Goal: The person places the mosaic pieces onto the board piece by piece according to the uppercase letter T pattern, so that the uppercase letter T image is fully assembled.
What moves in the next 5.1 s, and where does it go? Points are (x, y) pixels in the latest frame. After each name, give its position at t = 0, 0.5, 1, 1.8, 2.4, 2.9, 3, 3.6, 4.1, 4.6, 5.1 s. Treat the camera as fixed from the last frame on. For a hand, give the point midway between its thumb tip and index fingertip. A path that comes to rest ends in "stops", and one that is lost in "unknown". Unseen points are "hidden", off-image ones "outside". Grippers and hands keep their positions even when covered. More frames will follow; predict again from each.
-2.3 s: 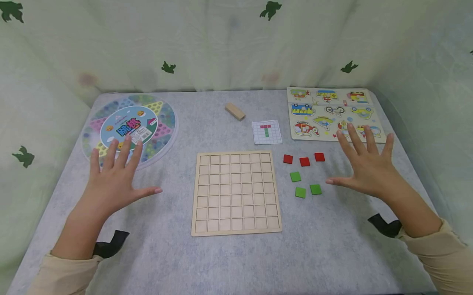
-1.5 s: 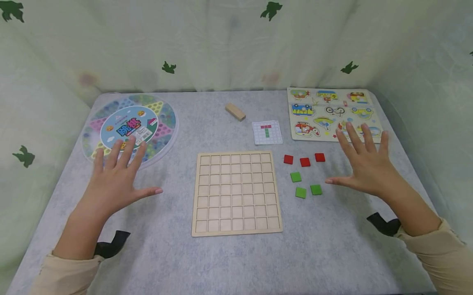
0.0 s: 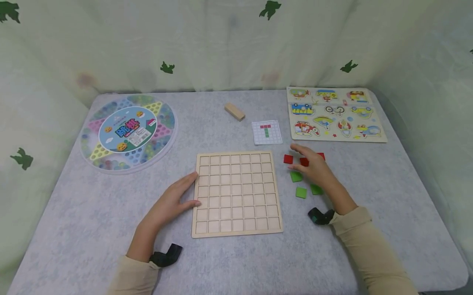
red square mosaic tile: (288, 159) (288, 159) (288, 156) (226, 160) (225, 169) stops
red square mosaic tile: (305, 161) (305, 161) (305, 161) (305, 161) (305, 161) (305, 161) (305, 161) (305, 161) (305, 161) (304, 163) (291, 152)
right hand: (282, 157) (281, 159) (280, 156) (220, 161) (217, 170) (219, 164) (224, 161) (285, 158) (294, 162) (296, 163) (280, 154)

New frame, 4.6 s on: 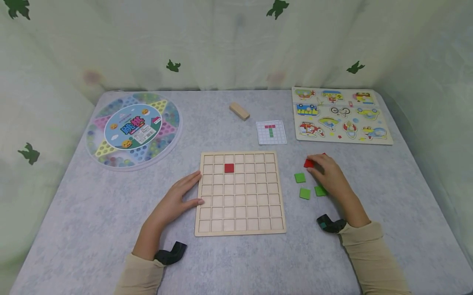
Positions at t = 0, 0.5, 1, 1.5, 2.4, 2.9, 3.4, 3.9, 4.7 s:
red square mosaic tile: (309, 164) (296, 153) (244, 158) (240, 166) stops
red square mosaic tile: (325, 157) (325, 157) (325, 157) (325, 157) (325, 157) (325, 157) (323, 158) (323, 158) (268, 149)
right hand: (300, 163) (285, 154) (237, 158) (231, 167) (261, 153) (307, 152) (313, 155) (316, 158) (262, 151)

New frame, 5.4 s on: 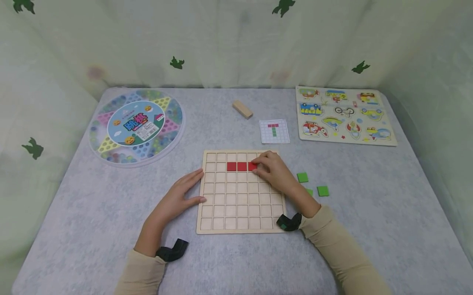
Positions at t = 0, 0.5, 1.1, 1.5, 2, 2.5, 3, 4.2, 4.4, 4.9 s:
green square mosaic tile: (302, 177) (302, 177) (302, 177) (302, 177) (303, 175) (281, 167) (246, 171) (242, 176) stops
right hand: (245, 166) (256, 162) (292, 173) (293, 175) (294, 176) (272, 169) (238, 173) (235, 178) (238, 173) (279, 173)

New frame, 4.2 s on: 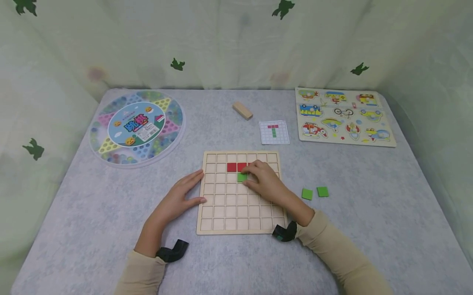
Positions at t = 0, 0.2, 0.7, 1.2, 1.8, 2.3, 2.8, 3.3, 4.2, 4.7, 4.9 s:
green square mosaic tile: (307, 194) (307, 194) (307, 194) (307, 194) (307, 193) (303, 190) (263, 188) (247, 189) (242, 188) stops
right hand: (235, 178) (239, 174) (279, 174) (297, 187) (298, 193) (294, 192) (254, 190) (237, 190) (236, 189) (259, 182) (283, 180)

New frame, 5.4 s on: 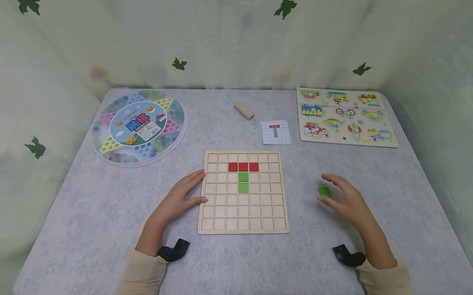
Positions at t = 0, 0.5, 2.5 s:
green square mosaic tile: (324, 192) (325, 192) (247, 199)
right hand: (313, 187) (314, 191) (238, 200)

